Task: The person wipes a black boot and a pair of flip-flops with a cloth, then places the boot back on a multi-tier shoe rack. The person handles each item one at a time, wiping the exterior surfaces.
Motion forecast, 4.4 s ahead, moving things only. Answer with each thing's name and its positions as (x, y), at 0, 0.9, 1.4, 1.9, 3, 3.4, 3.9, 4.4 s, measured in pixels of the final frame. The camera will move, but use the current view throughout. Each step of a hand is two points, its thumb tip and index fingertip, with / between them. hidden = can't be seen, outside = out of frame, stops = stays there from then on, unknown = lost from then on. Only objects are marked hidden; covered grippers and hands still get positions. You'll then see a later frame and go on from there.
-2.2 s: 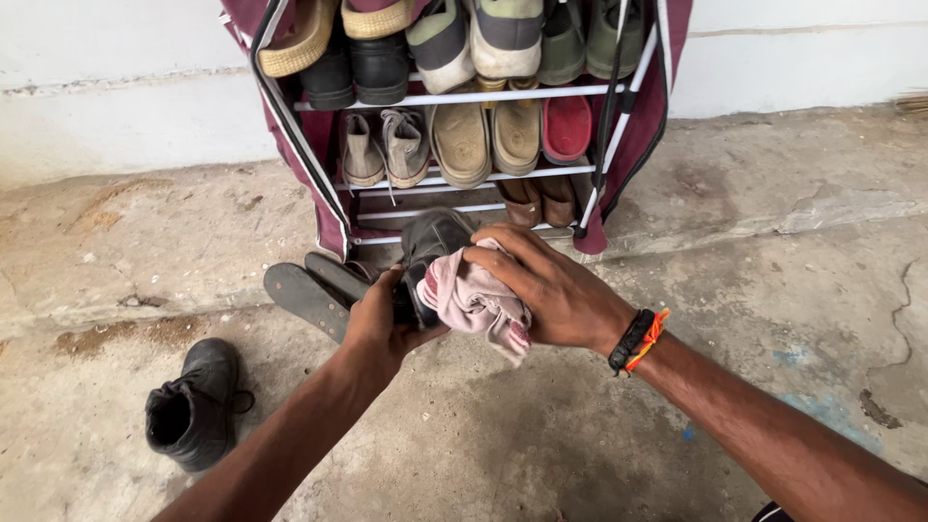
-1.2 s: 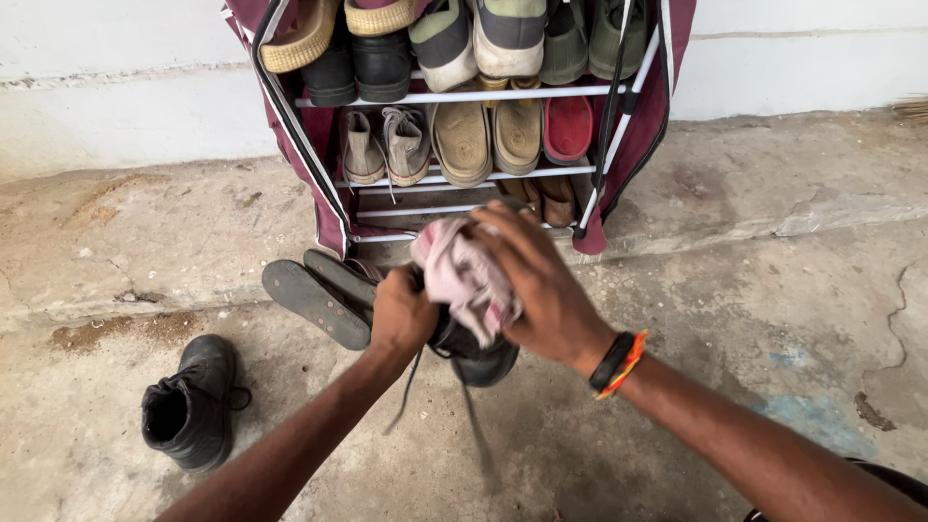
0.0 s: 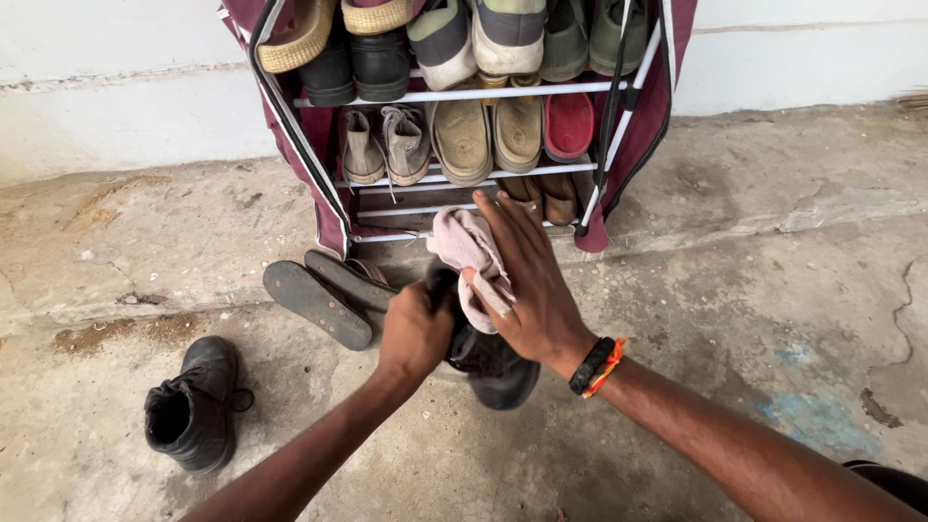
black lace-up boot: (481, 348) (457, 360) (444, 295) (458, 314) (468, 297) (475, 337) (436, 274) (479, 348)
pink cloth: (470, 258) (459, 288) (472, 256) (488, 247) (496, 236) (488, 272) (474, 257) (486, 261)
left hand: (444, 300)/(451, 305) (445, 314)/(440, 309) (415, 282)/(427, 266) (413, 295)/(423, 277) (426, 287)/(440, 290) (427, 317)/(450, 282) (411, 272)/(423, 278) (452, 309)/(457, 302)
right hand: (467, 272)/(485, 198) (464, 292)/(461, 260) (469, 273)/(491, 201) (512, 264)/(496, 193) (513, 251)/(505, 182) (497, 267)/(489, 230) (504, 292)/(485, 214) (506, 263)/(492, 226)

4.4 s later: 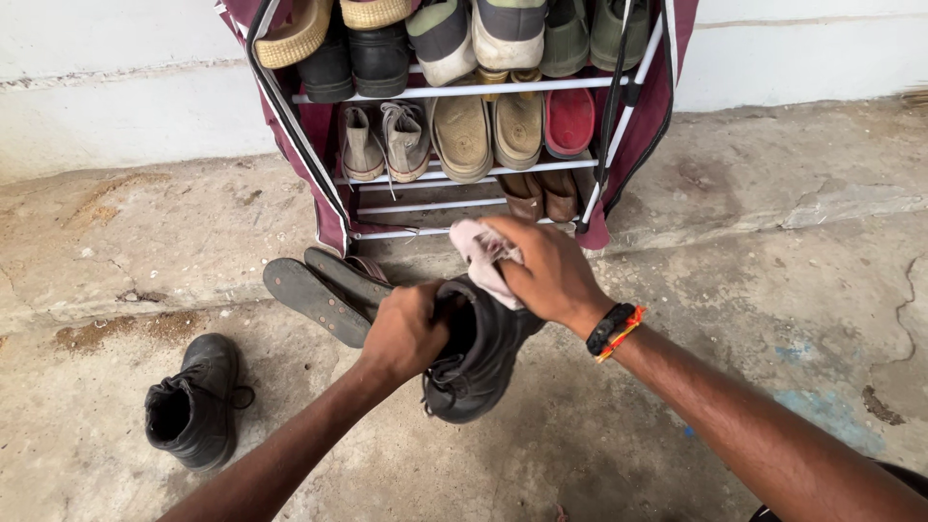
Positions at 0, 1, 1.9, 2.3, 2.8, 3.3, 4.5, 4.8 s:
black lace-up boot: (478, 345) (473, 368) (466, 361) (439, 298) (468, 324) (482, 332) (488, 317) (481, 314)
pink cloth: (486, 258) (457, 301) (451, 295) (448, 255) (459, 261) (475, 254) (481, 248) (484, 215)
left hand: (452, 306)/(456, 300) (459, 326)/(455, 327) (432, 325)/(437, 315) (422, 278)/(429, 268) (422, 306)/(429, 302) (436, 315)/(444, 308) (426, 311)/(442, 280) (429, 290)/(440, 278)
right hand: (506, 260)/(492, 223) (473, 300)/(458, 266) (460, 294)/(448, 262) (462, 290)/(465, 222) (481, 270)/(480, 226) (502, 252)/(491, 225) (509, 247)/(507, 223) (522, 244)/(522, 185)

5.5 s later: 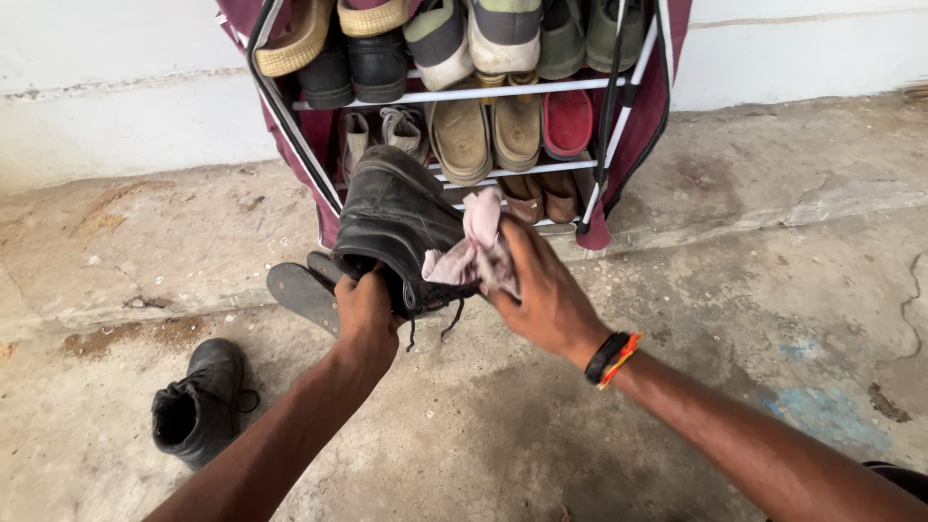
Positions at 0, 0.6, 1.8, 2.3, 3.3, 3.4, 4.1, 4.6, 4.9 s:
black lace-up boot: (406, 229) (423, 217) (498, 236) (474, 277) (463, 319) (465, 309) (516, 256) (490, 286) (468, 302)
pink cloth: (476, 246) (499, 226) (459, 281) (524, 218) (475, 273) (490, 265) (444, 316) (555, 201) (498, 273)
left hand: (384, 275)/(389, 264) (393, 255)/(366, 186) (408, 258)/(426, 268) (405, 259)/(420, 276) (421, 277)/(415, 286) (425, 278)/(409, 287) (418, 266)/(443, 286) (413, 268)/(424, 276) (469, 302)/(407, 265)
right hand: (492, 287)/(499, 215) (527, 277)/(527, 193) (490, 292)/(459, 233) (538, 229)/(527, 198) (498, 282)/(486, 266) (493, 277)/(492, 263) (457, 358)/(452, 315) (555, 226)/(567, 199) (515, 284)/(491, 247)

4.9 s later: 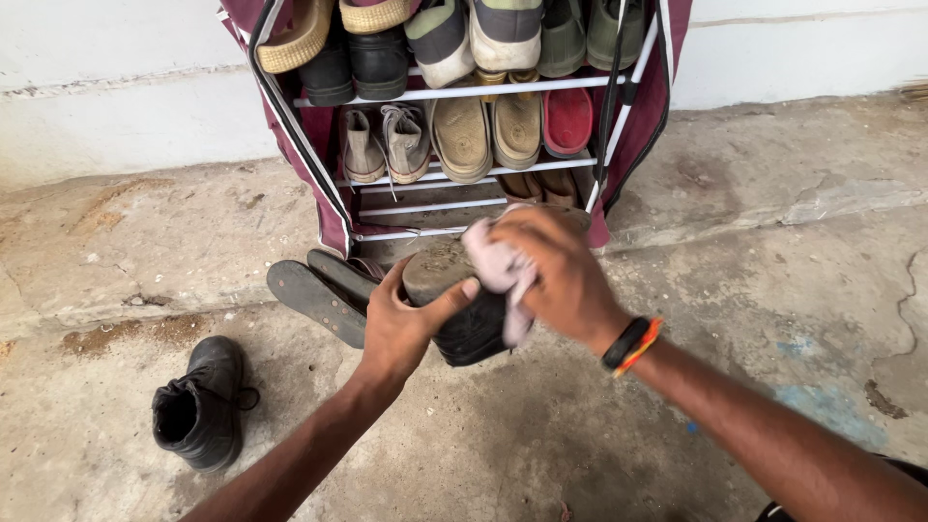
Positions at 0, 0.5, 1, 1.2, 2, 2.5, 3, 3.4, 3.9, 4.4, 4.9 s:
black lace-up boot: (471, 297) (480, 285) (513, 274) (515, 285) (519, 284) (460, 253) (495, 280) (464, 253) (468, 280) (480, 272) (502, 274)
pink cloth: (502, 268) (497, 242) (590, 237) (585, 256) (608, 169) (483, 267) (541, 211) (464, 304) (495, 268) (561, 222) (576, 251)
left hand: (473, 297)/(411, 261) (499, 333)/(444, 249) (507, 348)/(458, 253) (507, 362)/(479, 261) (467, 307)/(444, 291) (455, 288)/(415, 258) (470, 316)/(423, 262) (441, 294)/(412, 266) (461, 304)/(426, 266) (464, 307)/(425, 267) (503, 344)/(437, 265)
right hand: (518, 280)/(495, 243) (516, 271)/(492, 226) (582, 224)/(584, 219) (567, 207)/(582, 210) (581, 199)/(594, 161) (518, 291)/(487, 263) (564, 229)/(543, 188) (497, 324)/(464, 307) (518, 295)/(495, 270) (554, 218)/(571, 193) (550, 224)/(564, 202)

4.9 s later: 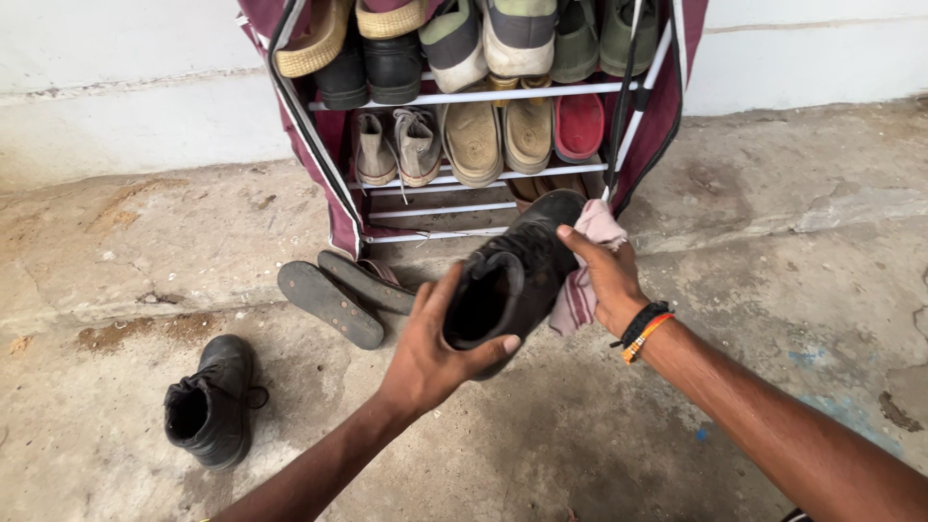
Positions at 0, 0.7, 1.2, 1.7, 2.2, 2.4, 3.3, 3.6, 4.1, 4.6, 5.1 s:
black lace-up boot: (515, 278) (528, 315) (496, 267) (491, 234) (492, 223) (495, 221) (500, 222) (499, 219) (492, 203) (486, 213) (496, 202)
pink cloth: (589, 257) (587, 273) (540, 273) (524, 243) (523, 231) (525, 222) (526, 212) (528, 211) (511, 210) (503, 200) (495, 216)
left hand: (516, 349)/(450, 268) (503, 345)/(480, 319) (483, 279)/(471, 269) (479, 231)/(479, 229) (479, 211)/(470, 211) (479, 203)/(468, 209) (490, 198)/(481, 204) (496, 199)/(472, 198) (493, 234)/(460, 211) (485, 267)/(474, 249) (479, 274)/(478, 248)
right hand: (563, 229)/(577, 207) (564, 254)/(563, 237) (526, 271)/(518, 268) (513, 239)/(514, 233) (513, 225)/(514, 222) (513, 222)/(514, 218) (517, 206)/(519, 216) (516, 206)/(516, 207) (485, 212)/(518, 202) (484, 206)/(511, 195) (479, 222)/(508, 208)

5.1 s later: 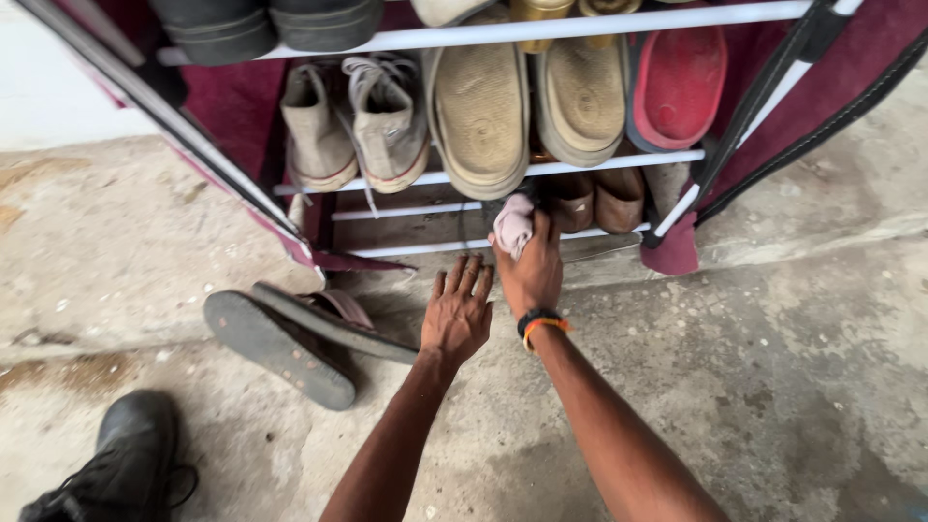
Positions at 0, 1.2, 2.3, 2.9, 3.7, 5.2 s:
black lace-up boot: (123, 467) (171, 459) (251, 396) (443, 339) (545, 356) (516, 387)
pink cloth: (513, 226) (211, 390) (319, 355) (551, 312) (746, 386) (612, 410)
left hand: (489, 305)/(487, 266) (158, 474)/(69, 474) (222, 432)/(158, 429) (416, 377)/(360, 341) (542, 512)/(493, 348) (458, 500)/(501, 437)
right hand: (490, 237)/(533, 213) (185, 417)/(223, 381) (293, 384)/(326, 333) (499, 344)/(527, 263) (704, 409)/(634, 321) (661, 461)/(628, 388)

